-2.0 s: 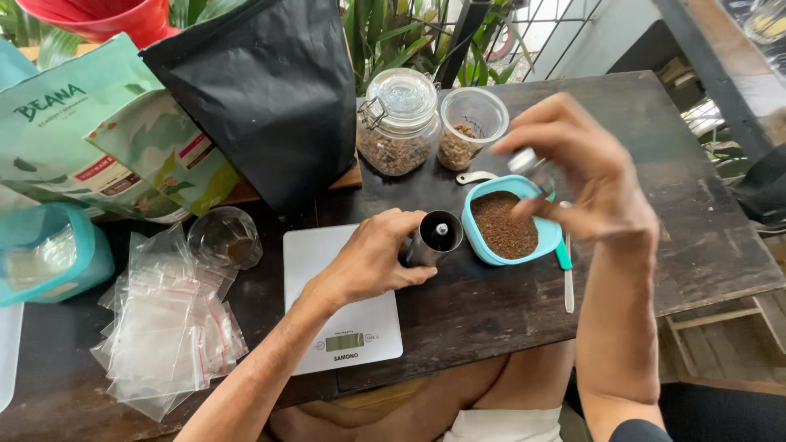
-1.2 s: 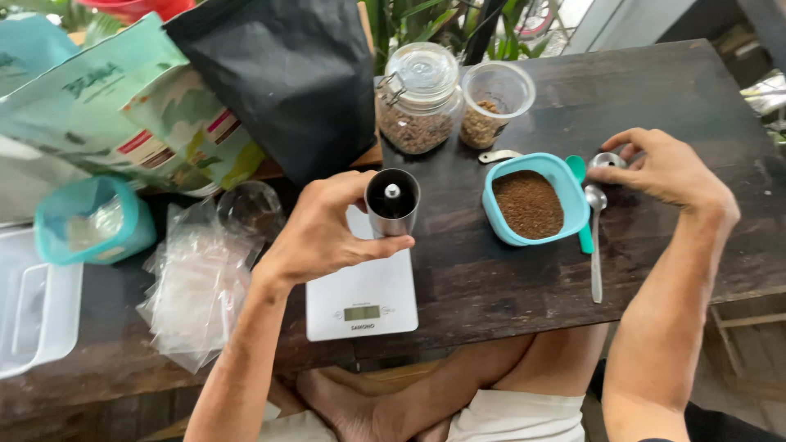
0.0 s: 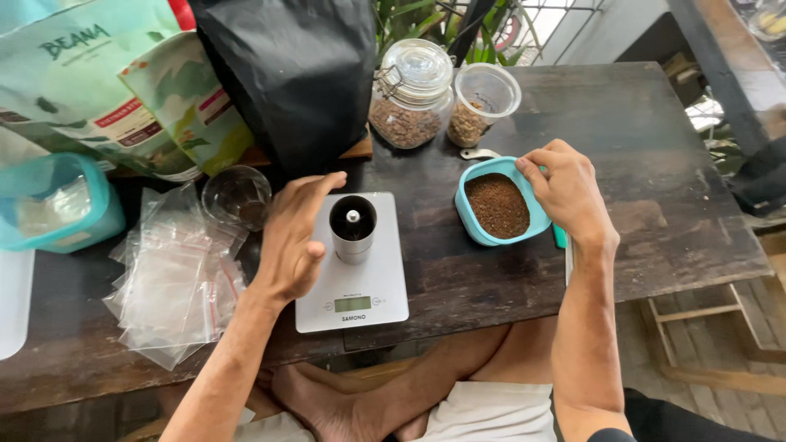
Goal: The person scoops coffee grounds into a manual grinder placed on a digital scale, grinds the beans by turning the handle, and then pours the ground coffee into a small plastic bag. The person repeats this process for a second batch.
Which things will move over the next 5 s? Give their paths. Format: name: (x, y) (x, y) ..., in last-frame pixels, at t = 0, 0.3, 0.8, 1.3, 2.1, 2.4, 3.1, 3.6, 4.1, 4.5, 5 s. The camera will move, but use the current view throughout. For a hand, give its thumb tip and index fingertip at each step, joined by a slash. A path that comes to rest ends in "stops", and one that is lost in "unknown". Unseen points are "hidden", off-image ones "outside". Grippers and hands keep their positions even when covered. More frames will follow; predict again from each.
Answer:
steel manual coffee grinder body: (352, 228) (352, 228) (352, 228) (352, 228) (372, 225) (373, 224) (373, 224) (370, 224) stops
blue tub of coffee grounds: (502, 201) (465, 207) (454, 212) stops
long metal spoon: (569, 260) (569, 260) (569, 260) (559, 226) (590, 208) (534, 209) (513, 188) (507, 189) (459, 168) (344, 170) (289, 226)
left hand: (316, 262)/(344, 173) (313, 245)/(349, 173) (335, 257)/(372, 180) (343, 257)/(365, 173) (388, 249)/(380, 198) (389, 247)/(381, 200) (389, 246)/(389, 197) (381, 250)/(378, 186) (385, 248)/(376, 191) (393, 239)/(379, 192) (394, 239)/(388, 196)
right hand: (526, 162)/(519, 167) (489, 168)/(486, 175) (564, 237)/(583, 231) (566, 247)/(573, 250) (608, 258)/(629, 206) (577, 209)/(550, 210) (545, 187)/(524, 198) (541, 182)/(520, 192) (533, 151)/(509, 166) (487, 157)/(466, 170) (452, 228)/(444, 217)

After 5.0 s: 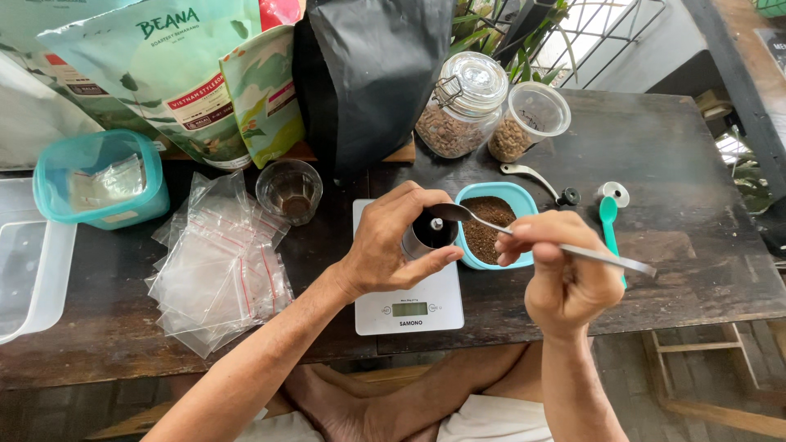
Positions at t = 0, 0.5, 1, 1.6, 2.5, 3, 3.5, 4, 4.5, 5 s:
long metal spoon: (540, 241) (581, 209) (577, 212) (568, 211) (549, 214) (601, 211) (570, 213) (587, 210) (561, 215) (563, 213)
left hand: (463, 249)/(458, 205) (459, 254)/(457, 192) (459, 252)/(457, 192) (457, 252)/(455, 195) (455, 251)/(446, 198) (456, 250)/(456, 200) (459, 249)/(459, 196) (456, 251)/(450, 202) (456, 250)/(445, 197) (459, 250)/(459, 197)
right hand: (537, 245)/(518, 232) (588, 195)/(565, 207) (588, 200)/(564, 207) (581, 199)/(559, 206) (564, 207)/(540, 206) (621, 205)/(588, 208) (575, 203)/(553, 211) (603, 199)/(579, 205) (569, 211)/(542, 212) (563, 200)/(548, 207)

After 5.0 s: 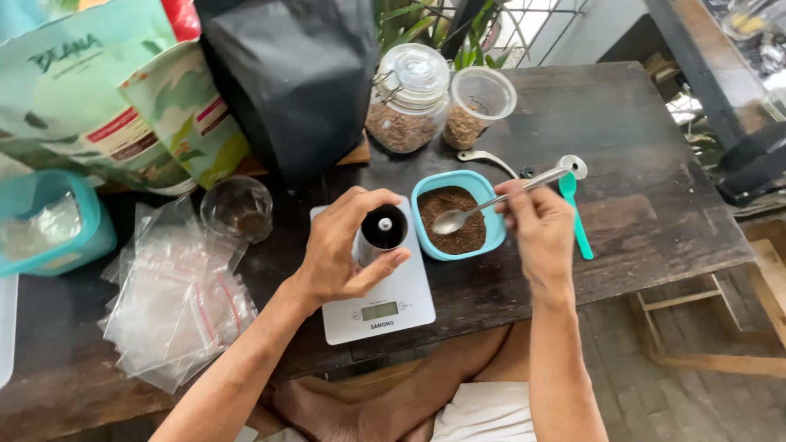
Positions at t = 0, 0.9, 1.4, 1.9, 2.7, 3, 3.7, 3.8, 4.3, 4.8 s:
round steel grinder lid: (571, 167) (571, 167) (575, 166) (489, 176) (377, 224) stops
long metal spoon: (501, 199) (504, 243) stops
left hand: (407, 250)/(402, 195) (411, 250)/(402, 199) (410, 247)/(402, 197) (405, 250)/(392, 202) (396, 246)/(384, 217) (397, 245)/(393, 202) (406, 243)/(399, 212) (405, 243)/(397, 210) (402, 245)/(390, 204) (408, 239)/(390, 207)
right hand: (514, 182)/(500, 191) (522, 237)/(522, 203) (571, 185)/(563, 160) (494, 210)/(498, 171) (374, 253)/(364, 218) (379, 249)/(382, 214) (379, 250)/(394, 213) (377, 251)/(392, 214) (377, 246)/(385, 203) (372, 246)/(381, 209)

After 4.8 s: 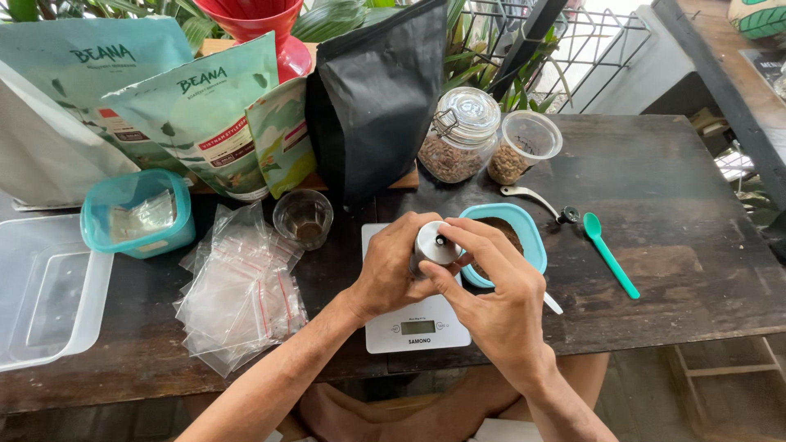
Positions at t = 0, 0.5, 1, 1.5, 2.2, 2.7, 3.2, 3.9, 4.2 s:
steel manual coffee grinder body: (430, 253) (429, 257) (434, 253) (433, 252) (430, 252) (425, 252) (422, 255) (426, 274) (422, 264)
round steel grinder lid: (438, 242) (435, 247) (440, 244) (442, 243) (437, 245) (430, 244) (428, 249) (435, 276) (431, 262)
blue tub of coffee grounds: (504, 243) (504, 243) (504, 243) (504, 243) (524, 234) (564, 209) stops
metal crank handle with black knob: (538, 199) (538, 199) (538, 199) (533, 199) (577, 189) (557, 219) (458, 233) (453, 252) (464, 253)
left hand: (457, 260)/(443, 229) (462, 271)/(445, 229) (459, 270)/(451, 229) (461, 270)/(456, 240) (458, 275)/(453, 242) (448, 270)/(441, 229) (448, 277)/(442, 231) (453, 296)/(452, 252) (454, 284)/(445, 230)
right hand: (428, 261)/(441, 229) (418, 267)/(442, 241) (563, 200)/(567, 182) (548, 209)/(553, 197) (552, 221)/(573, 215) (572, 223)/(560, 219) (477, 225)/(467, 227) (464, 233)/(463, 232) (486, 266)/(481, 247)

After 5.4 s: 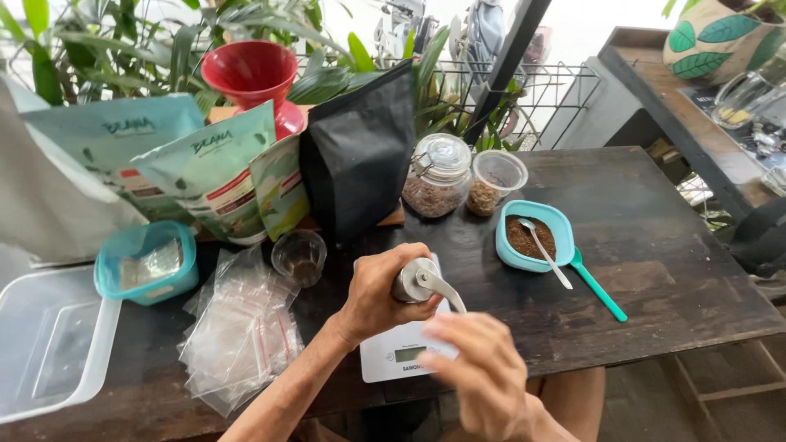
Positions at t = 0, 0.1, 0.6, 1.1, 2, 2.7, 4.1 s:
steel manual coffee grinder body: (413, 282) (421, 271) (439, 291) (429, 268) (427, 268) (419, 271) (445, 288)
round steel grinder lid: (420, 277) (428, 265) (448, 293) (439, 263) (437, 264) (427, 268) (452, 284)
metal crank handle with black knob: (443, 290) (450, 282) (449, 273) (454, 277) (452, 272) (446, 246) (441, 299)
left hand: (440, 293)/(429, 261) (438, 285)/(435, 253) (468, 299)/(451, 273) (452, 277)/(441, 250) (462, 282)/(439, 248) (449, 271)/(430, 243) (470, 297)/(458, 259)
right hand: (466, 378)/(426, 356) (440, 404)/(390, 375) (440, 175)/(387, 149) (466, 348)/(436, 320) (471, 333)/(464, 304) (481, 215)/(464, 175) (364, 333)/(299, 310)

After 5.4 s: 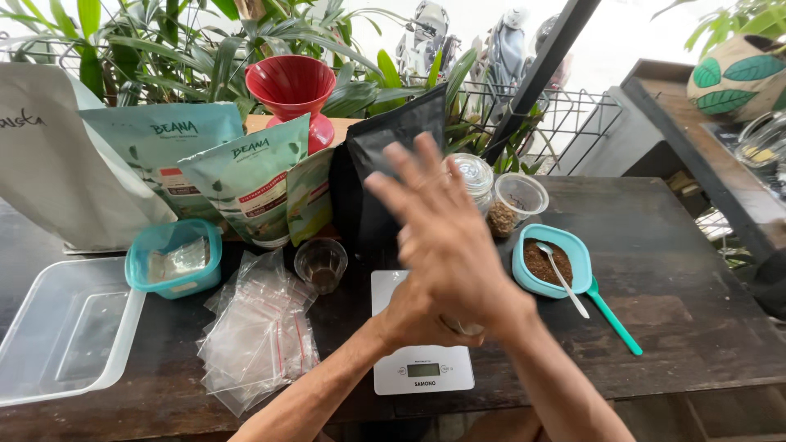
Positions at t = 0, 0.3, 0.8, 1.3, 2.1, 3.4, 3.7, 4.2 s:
steel manual coffee grinder body: (459, 325) (458, 306) (465, 309) (464, 315) (464, 316) (458, 298) (473, 323) (463, 308)
round steel grinder lid: (467, 327) (466, 305) (470, 307) (472, 315) (470, 316) (465, 296) (479, 321) (470, 307)
metal crank handle with black knob: hidden (489, 281) (476, 320) (495, 294) (478, 275) (489, 304) (483, 329) (493, 288)
left hand: (479, 336)/(478, 284) (482, 315)/(476, 288) (491, 325)/(484, 305) (489, 321)/(479, 297) (493, 321)/(474, 304) (474, 301)/(470, 277) (497, 331)/(483, 316) (488, 312)/(477, 289)
right hand: (413, 231)/(374, 173) (522, 240)/(510, 198) (392, 348)/(339, 308) (529, 256)/(526, 212) (482, 205)/(472, 145) (513, 334)/(519, 291) (397, 350)/(350, 306) (532, 254)/(519, 214)

